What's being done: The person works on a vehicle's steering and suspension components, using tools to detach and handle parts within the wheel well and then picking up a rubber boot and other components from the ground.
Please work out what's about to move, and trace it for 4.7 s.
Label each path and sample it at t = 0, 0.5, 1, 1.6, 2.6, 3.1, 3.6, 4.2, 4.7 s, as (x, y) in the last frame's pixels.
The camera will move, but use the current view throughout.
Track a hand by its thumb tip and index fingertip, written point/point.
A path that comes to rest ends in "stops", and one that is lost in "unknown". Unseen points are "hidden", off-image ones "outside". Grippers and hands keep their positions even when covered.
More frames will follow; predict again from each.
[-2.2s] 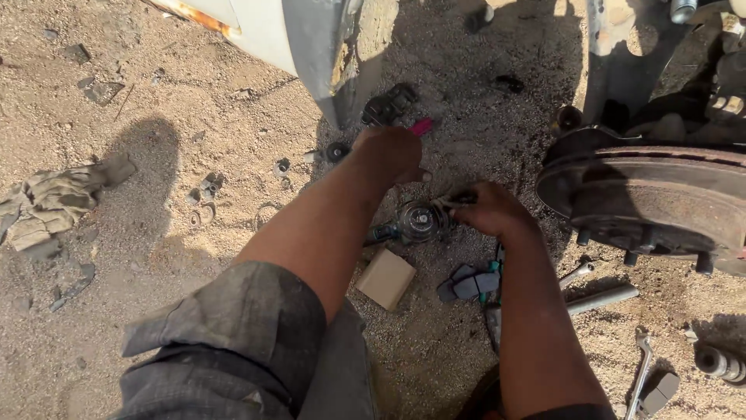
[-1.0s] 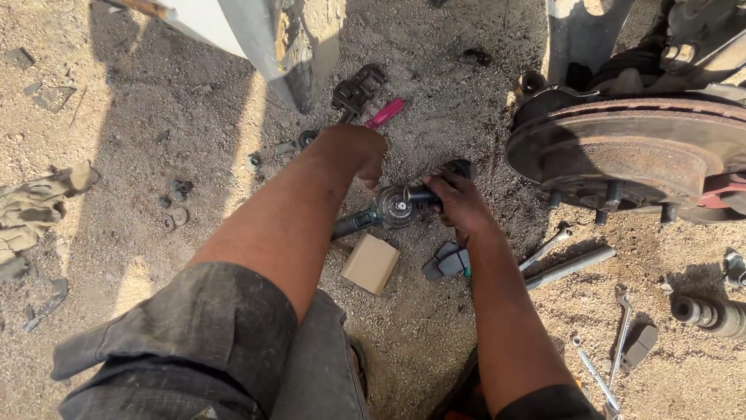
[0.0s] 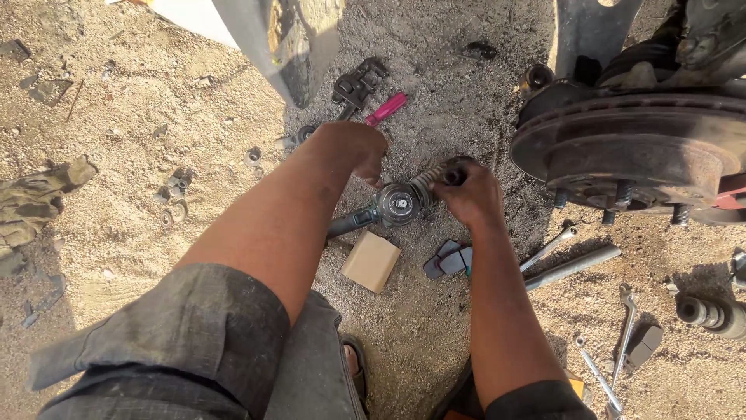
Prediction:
teal and black cordless impact wrench: (386, 209) (386, 209) (373, 245) (377, 258) stops
black deep impact socket: (452, 176) (409, 194) (419, 251) stops
grey brake pad with red backing: (457, 260) (457, 260) (457, 260) (457, 260) (457, 264) (446, 261) (408, 202) (414, 199) (415, 200)
left hand: (369, 185)/(369, 168) (372, 182)/(370, 166) (373, 182)/(375, 163) (411, 181)/(410, 154) (408, 186)/(409, 147) (433, 226)/(438, 187) (418, 214)/(423, 184) (412, 211)/(421, 182) (414, 213)/(431, 177)
right hand: (429, 186)/(442, 173) (386, 189)/(409, 196) (407, 269)/(427, 246) (410, 288)/(408, 282) (459, 255)/(484, 262) (460, 228)/(473, 222) (435, 260)/(450, 241) (427, 276)/(460, 247) (433, 280)/(466, 251)

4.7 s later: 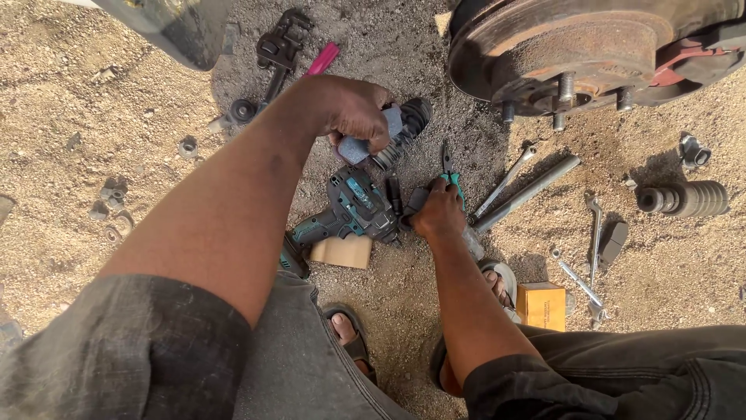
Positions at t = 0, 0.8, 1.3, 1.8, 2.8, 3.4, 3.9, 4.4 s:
grey brake pad with red backing: (368, 135) (375, 132) (374, 133) (373, 141) (185, 167) (214, 155) (183, 170) (183, 170)
grey brake pad with red backing: (415, 202) (413, 194) (426, 125) (404, 114) (178, 167) hidden hidden hidden
left hand: (373, 153)/(383, 114) (380, 149)/(389, 104) (378, 152)/(389, 95) (393, 151)/(409, 99) (187, 172)/(179, 170) (241, 176)/(215, 160) (351, 123)/(349, 87) (522, 58)/(472, 67)
right hand: (413, 223)/(438, 186) (403, 207)/(417, 191) (442, 117)/(433, 99) (417, 110)/(417, 99) (423, 131)/(425, 133) (447, 213)/(455, 154) outside outside

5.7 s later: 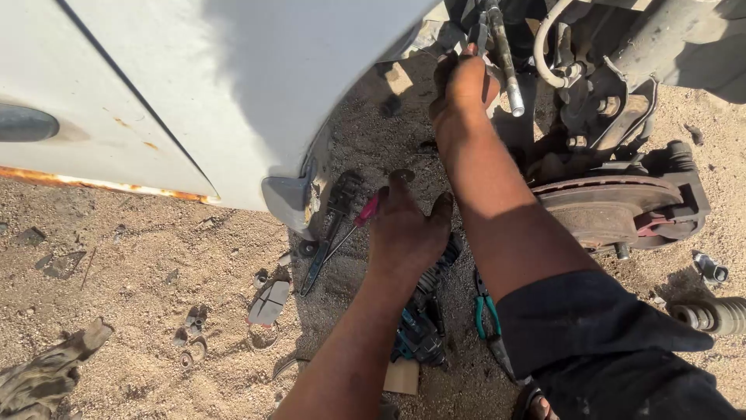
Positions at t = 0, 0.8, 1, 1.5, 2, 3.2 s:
teal and black cordless impact wrench: (420, 336) (420, 336) (384, 329) (381, 320) (363, 319) (343, 353)
left hand: (445, 200)/(402, 170) (400, 217)/(375, 195) (391, 225)/(372, 199) (371, 301)/(358, 283) (347, 344)/(387, 288) (316, 376)/(350, 325)
right hand: (473, 50)/(458, 55) (413, 177)/(413, 171) (377, 308)/(412, 285) (390, 349)/(422, 291) (376, 355)/(383, 301) (360, 383)/(378, 342)

